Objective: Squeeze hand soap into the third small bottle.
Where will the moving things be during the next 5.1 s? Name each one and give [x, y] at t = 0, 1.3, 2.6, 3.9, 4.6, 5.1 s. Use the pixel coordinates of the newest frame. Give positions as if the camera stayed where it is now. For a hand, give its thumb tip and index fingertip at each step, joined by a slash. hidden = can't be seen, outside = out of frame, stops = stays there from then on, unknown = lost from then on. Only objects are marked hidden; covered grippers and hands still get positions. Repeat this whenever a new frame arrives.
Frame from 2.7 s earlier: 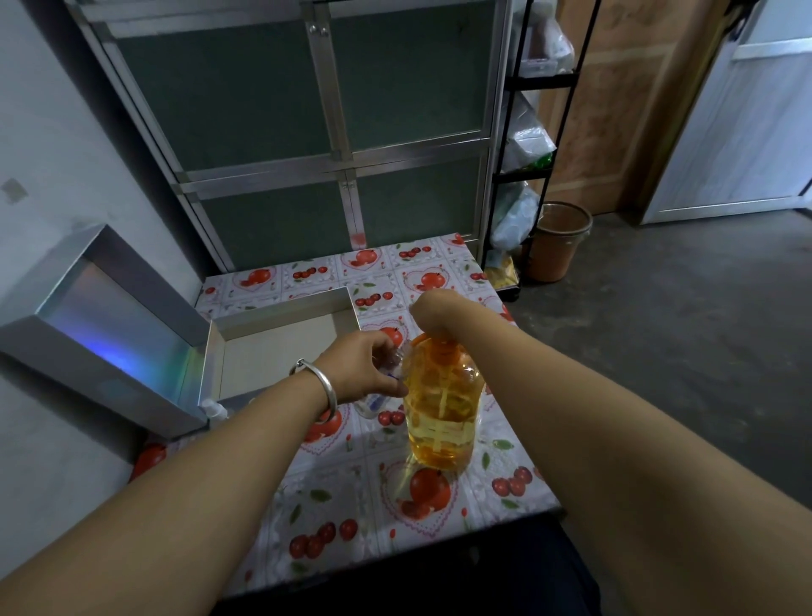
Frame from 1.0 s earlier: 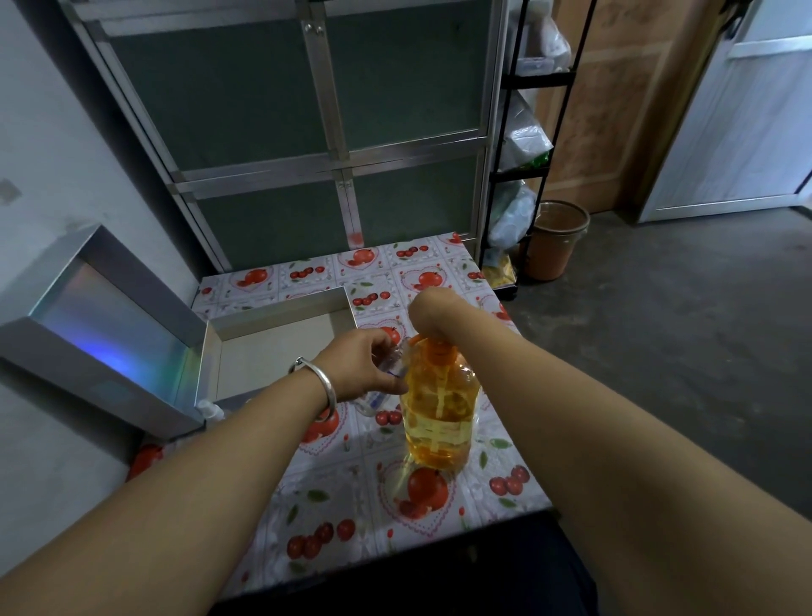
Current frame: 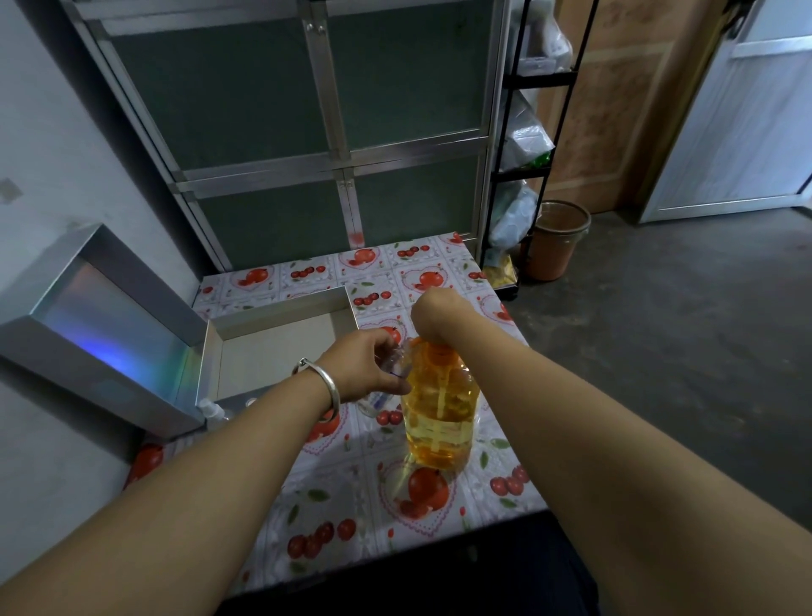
right hand: [424, 317]/[426, 319] [421, 323]/[421, 317] [417, 316]/[415, 307] [421, 316]/[419, 310] [421, 315]/[421, 310] [417, 312]/[416, 301]

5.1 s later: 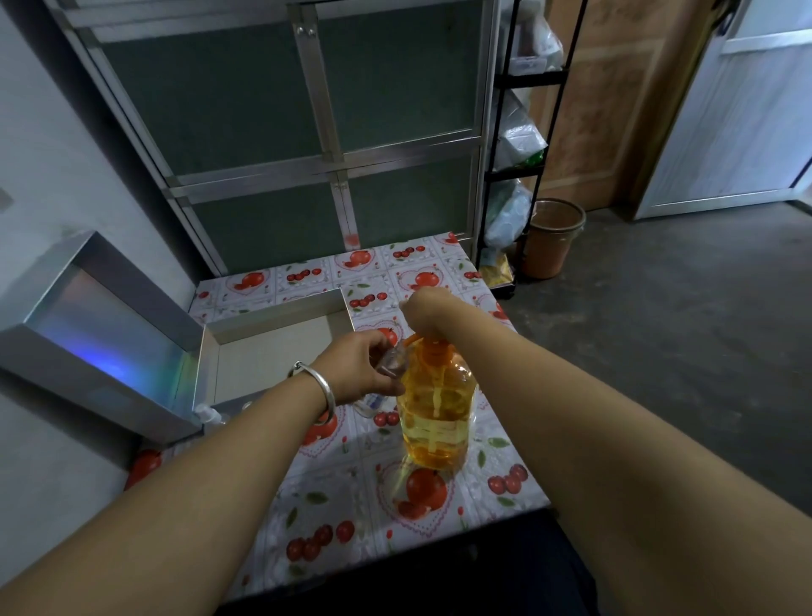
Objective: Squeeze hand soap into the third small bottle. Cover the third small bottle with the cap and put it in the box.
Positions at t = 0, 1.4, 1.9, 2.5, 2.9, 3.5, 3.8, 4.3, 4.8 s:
small clear bottle for blue cap: [383, 376] [377, 365] [326, 365] [301, 394] [306, 393] [307, 392] [303, 390] [300, 376] [299, 374]
blue spray cap: hidden [351, 399] [351, 399] [330, 395] [335, 386] [320, 360] [293, 308] [267, 269] [274, 329]
left hand: [409, 387]/[398, 360] [399, 376]/[390, 345] [345, 368]/[333, 339] [316, 394]/[303, 375] [322, 393]/[306, 374] [321, 389]/[307, 371] [308, 382]/[304, 371] [311, 373]/[299, 359] [308, 367]/[301, 358]
right hand: [411, 313]/[410, 302] [389, 293]/[401, 307] [333, 295]/[330, 300] [339, 371]/[341, 372] [351, 381]/[353, 378] [331, 365]/[335, 357] [297, 312]/[301, 304] [272, 274]/[281, 260] [282, 337]/[282, 324]

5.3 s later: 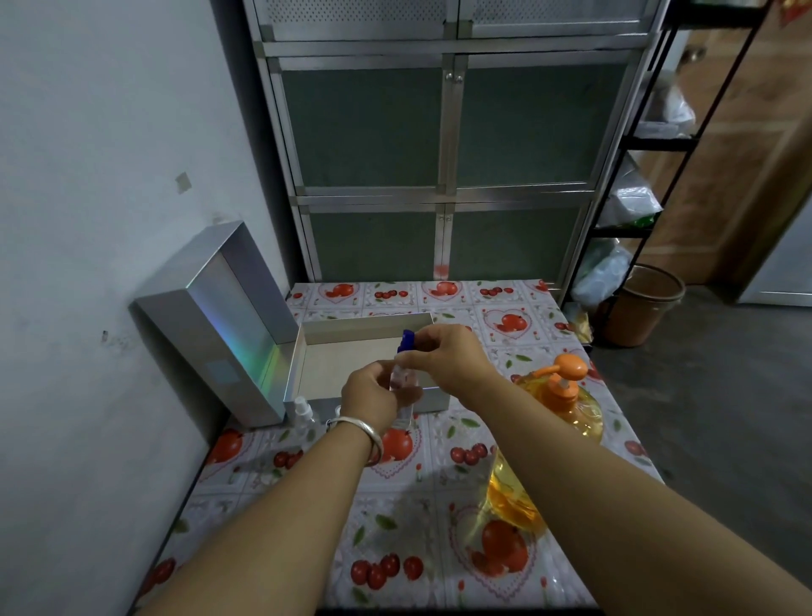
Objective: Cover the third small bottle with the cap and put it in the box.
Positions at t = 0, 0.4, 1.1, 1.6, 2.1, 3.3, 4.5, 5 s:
small clear bottle for blue cap: [403, 390] [402, 382] [397, 379] [397, 380] [397, 381] [382, 416] [391, 365] [413, 352]
blue spray cap: [407, 342] [406, 337] [398, 332] [399, 333] [398, 338] [382, 376] [392, 333] [412, 334]
slim clear spray bottle with white cap: [339, 414] hidden hidden hidden hidden [339, 420] [364, 370] [396, 349]
left hand: [409, 376]/[412, 367] [403, 371]/[408, 360] [400, 370]/[402, 358] [398, 367]/[403, 357] [395, 369]/[400, 363] [352, 422]/[343, 387] [372, 370]/[358, 359] [403, 352]/[392, 347]
right hand: [396, 353]/[401, 342] [388, 346]/[399, 342] [385, 341]/[393, 337] [384, 344]/[397, 336] [388, 347]/[397, 344] [378, 397]/[382, 384] [387, 350]/[391, 341] [413, 346]/[419, 345]

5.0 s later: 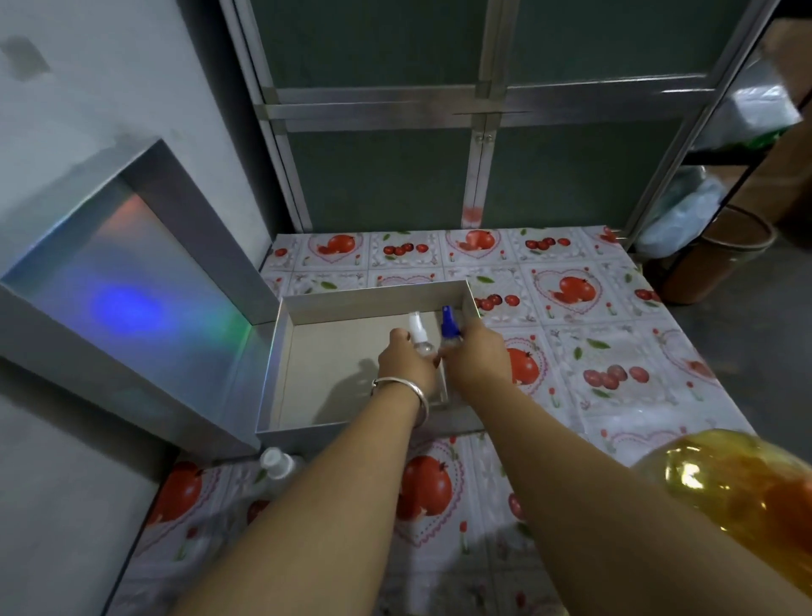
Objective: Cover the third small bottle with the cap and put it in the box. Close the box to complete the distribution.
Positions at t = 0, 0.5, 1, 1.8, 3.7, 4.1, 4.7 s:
small clear bottle for blue cap: [453, 354] [454, 377] [447, 387] [433, 408] stops
blue spray cap: [449, 323] [451, 353] [449, 363] [449, 363] [449, 363] [449, 363] hidden
slim clear spray bottle with white cap: [424, 344] [434, 368] [419, 397] stops
larger clear spray bottle with white cap: [285, 474] [285, 474] [285, 474] [334, 360] hidden hidden [384, 404]
iridescent silver box lid: [133, 305] [133, 305] [133, 305] [133, 305] [140, 311] [197, 300] [329, 321]
left hand: [434, 348]/[416, 338] [428, 361]/[424, 376] [375, 377]/[391, 344] [281, 410]/[285, 390] [115, 407]/[103, 384] [155, 391]/[140, 373] [201, 378]/[165, 409]
right hand: [450, 340]/[457, 335] [460, 371]/[461, 368] [412, 402]/[399, 390] [307, 367]/[337, 353] outside/[36, 253] [127, 263]/[163, 237] [447, 330]/[443, 322]

